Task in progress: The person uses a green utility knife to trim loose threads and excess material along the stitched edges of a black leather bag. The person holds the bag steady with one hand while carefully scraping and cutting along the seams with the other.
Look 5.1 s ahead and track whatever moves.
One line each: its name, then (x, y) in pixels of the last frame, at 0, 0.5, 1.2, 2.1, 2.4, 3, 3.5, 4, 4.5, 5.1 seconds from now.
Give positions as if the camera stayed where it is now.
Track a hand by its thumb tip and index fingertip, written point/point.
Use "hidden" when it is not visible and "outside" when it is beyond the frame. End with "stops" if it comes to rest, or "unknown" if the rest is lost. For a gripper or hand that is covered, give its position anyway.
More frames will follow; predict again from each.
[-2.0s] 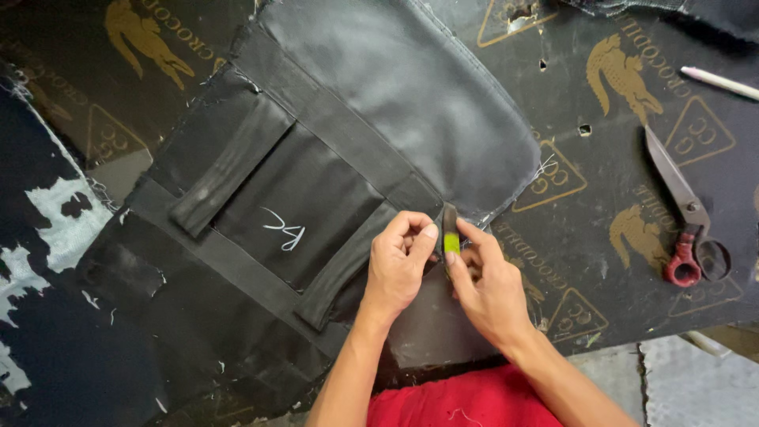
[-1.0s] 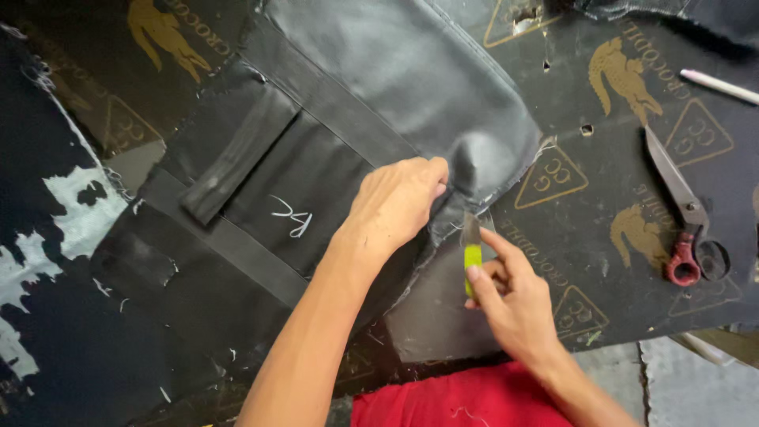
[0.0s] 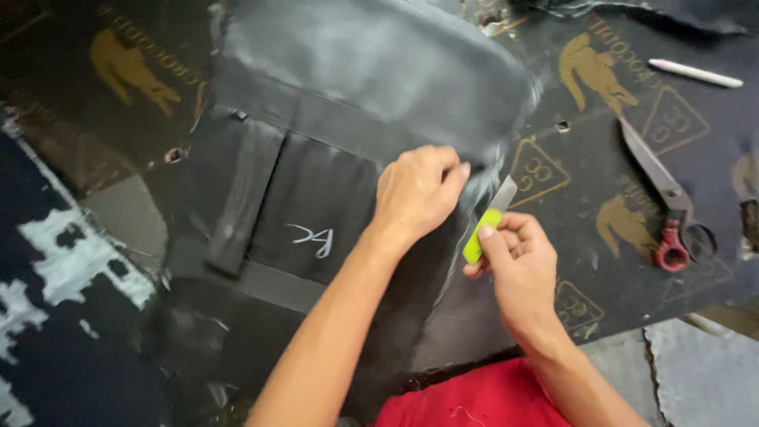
green utility knife: (491, 218) (471, 183) (463, 185) (455, 191) (449, 196) (450, 196) (442, 202) (505, 163) (467, 170) (457, 174)
black leather bag panel: (330, 184) (347, 180) stops
left hand: (468, 166)/(454, 173) (475, 136)/(464, 139) (474, 135)/(467, 142) (466, 130)/(463, 138) (461, 126)/(456, 134) (453, 124)/(453, 130) (445, 119)/(446, 124) (475, 140)/(458, 138) (458, 132)/(445, 141) (452, 131)/(449, 143)
right hand: (485, 229)/(488, 222) (461, 193)/(482, 170) (455, 190)/(472, 188) (449, 199)/(467, 191) (444, 205)/(461, 197) (444, 206)/(460, 198) (439, 212)/(451, 207) (498, 173)/(485, 183) (460, 175)/(467, 203) (449, 179)/(461, 205)

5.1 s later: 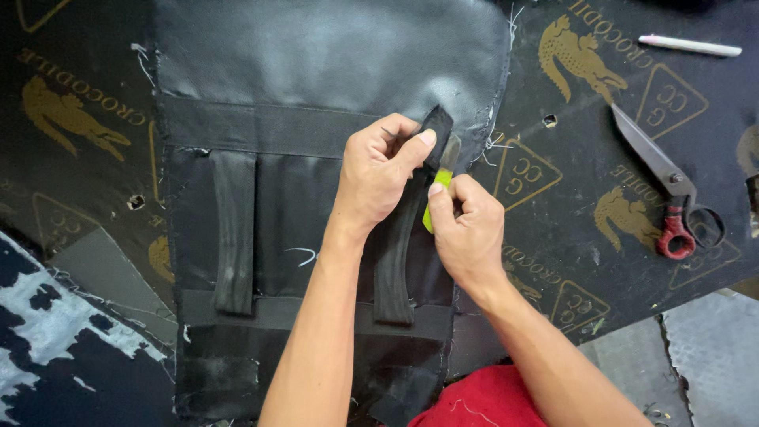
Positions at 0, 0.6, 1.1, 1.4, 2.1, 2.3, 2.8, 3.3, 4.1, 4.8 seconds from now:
green utility knife: (442, 178) (439, 182) (433, 198) (432, 200) (434, 204) (431, 207) (427, 212) (475, 179) (445, 172) (431, 192)
left hand: (430, 136)/(429, 148) (416, 126)/(417, 134) (414, 125)/(415, 133) (411, 125)/(412, 133) (411, 123)/(412, 131) (409, 125)/(410, 131) (393, 126)/(396, 130) (447, 145)/(428, 114) (423, 131)/(424, 142) (417, 133)/(417, 143)
right hand: (435, 185)/(451, 209) (434, 189)/(449, 213) (430, 207)/(442, 222) (427, 209)/(441, 224) (427, 215)/(436, 232) (427, 219)/(434, 233) (426, 224)/(434, 236) (477, 179)/(470, 171) (452, 149)/(448, 162) (435, 167)/(441, 180)

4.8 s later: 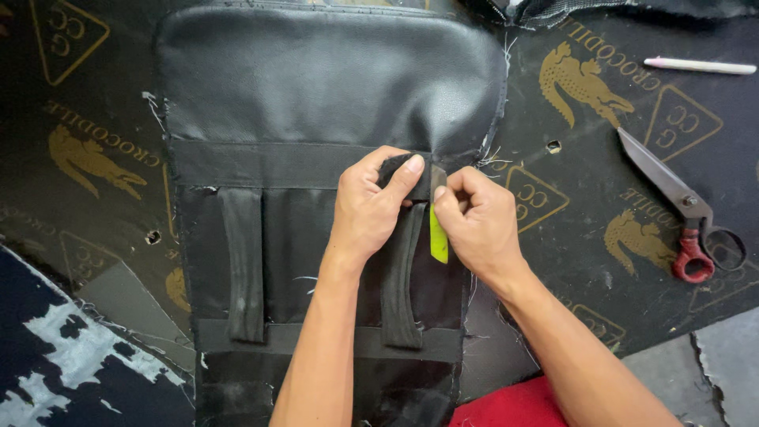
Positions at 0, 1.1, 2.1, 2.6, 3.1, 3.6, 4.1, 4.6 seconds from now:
green utility knife: (438, 213) (457, 187) (469, 202) (470, 195) (445, 222) (437, 240) (438, 239) (510, 191)
left hand: (420, 159)/(422, 167) (422, 163)/(419, 160) (420, 164)/(419, 166) (419, 162)/(417, 163) (421, 157)/(416, 155) (417, 155)/(411, 156) (414, 153)/(412, 154) (432, 311)/(387, 259)
right hand: (440, 190)/(448, 201) (452, 157)/(464, 165) (457, 173)/(469, 179) (466, 162)/(472, 171) (451, 199)/(456, 206) (437, 211)/(448, 220) (442, 213)/(450, 220) (534, 172)/(521, 171)

